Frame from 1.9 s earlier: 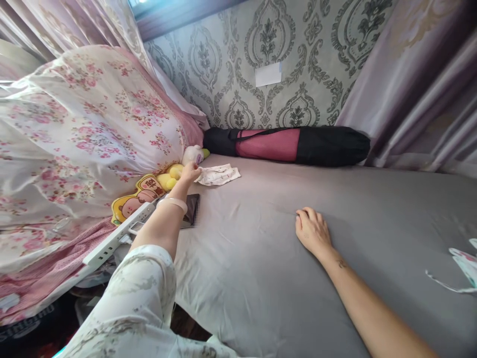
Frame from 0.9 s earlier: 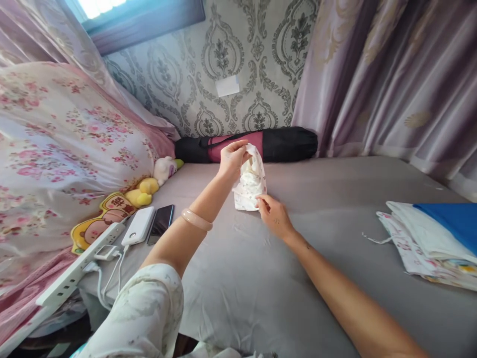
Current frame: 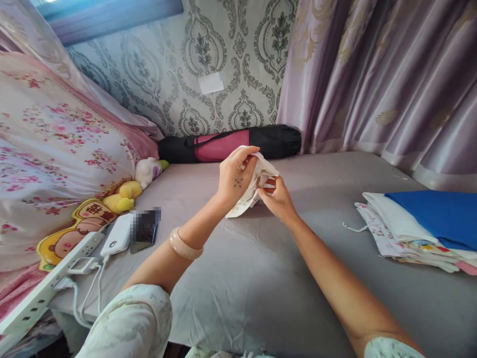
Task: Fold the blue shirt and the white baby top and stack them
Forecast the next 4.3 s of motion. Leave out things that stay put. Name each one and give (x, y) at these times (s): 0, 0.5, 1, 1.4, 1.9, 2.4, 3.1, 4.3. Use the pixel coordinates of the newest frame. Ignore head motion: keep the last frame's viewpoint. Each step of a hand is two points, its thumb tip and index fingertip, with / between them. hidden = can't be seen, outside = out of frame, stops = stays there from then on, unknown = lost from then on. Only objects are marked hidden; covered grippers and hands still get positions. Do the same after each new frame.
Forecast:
white patterned baby top: (253, 186) (250, 189) (253, 199) (265, 203) (271, 203) (272, 204) (263, 201) (240, 180)
left hand: (253, 159)/(260, 151) (243, 164)/(248, 159) (223, 170)/(226, 170) (239, 179)/(238, 183) (242, 204)/(245, 193) (244, 194)/(243, 196) (230, 174)/(228, 176) unknown
right hand: (257, 188)/(265, 175) (264, 196)/(261, 181) (284, 185)/(274, 181) (282, 184)/(280, 182) (295, 175)/(293, 178) (292, 180)/(291, 181) (288, 176)/(287, 178) (277, 135)/(279, 141)

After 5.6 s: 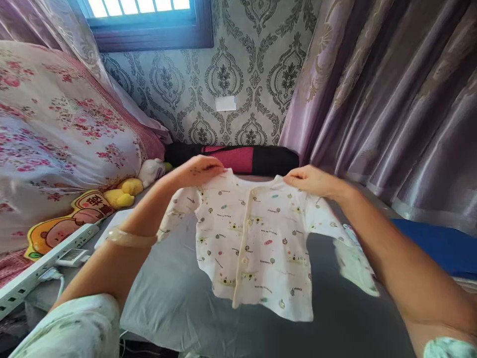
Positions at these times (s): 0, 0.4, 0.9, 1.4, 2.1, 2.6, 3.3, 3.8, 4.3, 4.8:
white patterned baby top: (253, 242) (250, 245) (247, 228) (248, 218) (249, 217) stops
left hand: (225, 173)/(224, 176) (233, 201)/(232, 203) (233, 193)/(232, 193) (234, 188)/(233, 187) (246, 198)/(240, 191) stops
right hand: (281, 180)/(288, 190) (272, 206)/(274, 210) (269, 199)/(270, 200) (269, 191)/(269, 192) (255, 199)/(261, 192) (301, 209)/(305, 216) (303, 207)/(303, 208) (305, 209)/(305, 209) (312, 209)/(315, 212) (317, 206)/(315, 203)

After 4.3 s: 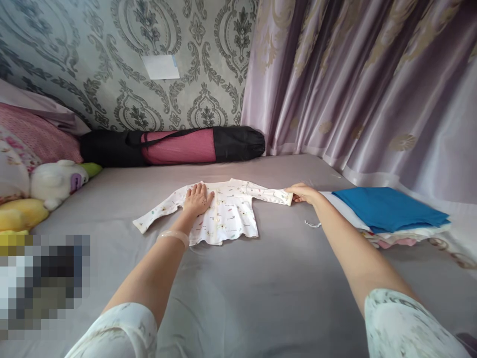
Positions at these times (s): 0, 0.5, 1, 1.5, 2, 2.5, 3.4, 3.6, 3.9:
right hand: (283, 190)/(286, 193) (287, 187)/(285, 184) (288, 192)/(289, 189) (262, 186)/(261, 187) (265, 187)/(263, 182) (242, 190)/(247, 183) (264, 191)/(265, 182) (230, 188)/(235, 181) (226, 186)/(232, 179)

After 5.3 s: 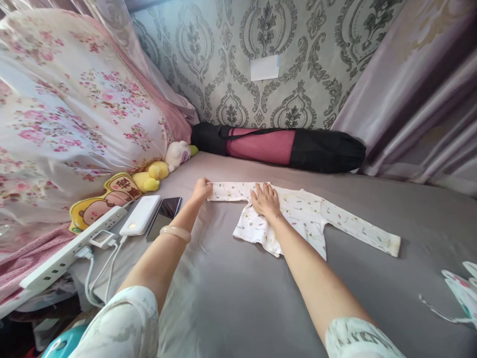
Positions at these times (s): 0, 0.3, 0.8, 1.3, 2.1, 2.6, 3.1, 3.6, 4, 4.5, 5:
left hand: (211, 185)/(212, 185) (211, 189)/(212, 187) (250, 189)/(252, 185) (231, 194)/(231, 186) (231, 201)/(229, 203) (242, 220)/(231, 231) unknown
right hand: (253, 192)/(258, 184) (252, 193)/(257, 185) (255, 193)/(257, 185) (256, 193)/(257, 185) (322, 229)/(318, 234) (318, 260)/(329, 277) (324, 259)/(338, 279) (326, 258)/(340, 274) (311, 243)/(308, 237) (285, 227)/(289, 213) (279, 247)/(283, 227)

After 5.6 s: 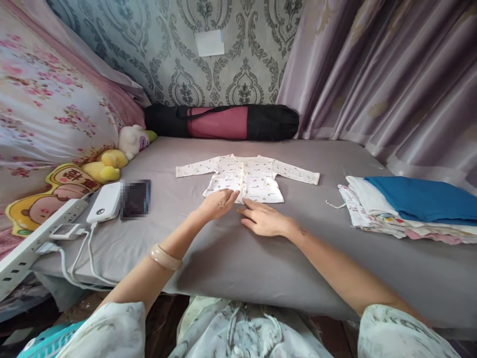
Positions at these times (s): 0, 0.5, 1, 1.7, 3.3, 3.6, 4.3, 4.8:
left hand: (239, 195)/(236, 203) (257, 181)/(261, 185) (267, 172)/(268, 166) (279, 174)/(275, 160) (239, 177)/(236, 168) (239, 177)/(235, 167) (246, 168)/(247, 161) (246, 168)/(245, 162)
right hand: (243, 217)/(238, 211) (311, 172)/(312, 170) (311, 172)/(314, 172) (313, 146)/(314, 146) (246, 157)/(244, 157) (243, 162)/(240, 160) (249, 167)/(249, 161) (252, 167)/(256, 162)

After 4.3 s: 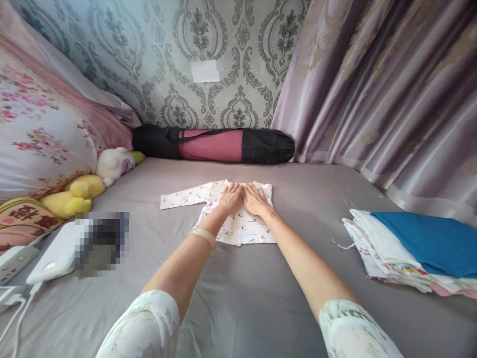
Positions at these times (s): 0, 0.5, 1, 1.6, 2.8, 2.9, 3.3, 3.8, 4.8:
left hand: (241, 196)/(242, 187) (240, 196)/(240, 188) (241, 196)/(238, 188) (241, 194)/(237, 187) (227, 187)/(228, 179) (213, 183)/(214, 177) (168, 197)/(159, 196) (171, 196)/(166, 193) (237, 173)/(237, 170)
right hand: (244, 196)/(244, 188) (247, 196)/(252, 188) (261, 195)/(267, 187) (254, 192)/(260, 184) (234, 191)/(234, 187) (233, 193)/(234, 188) stops

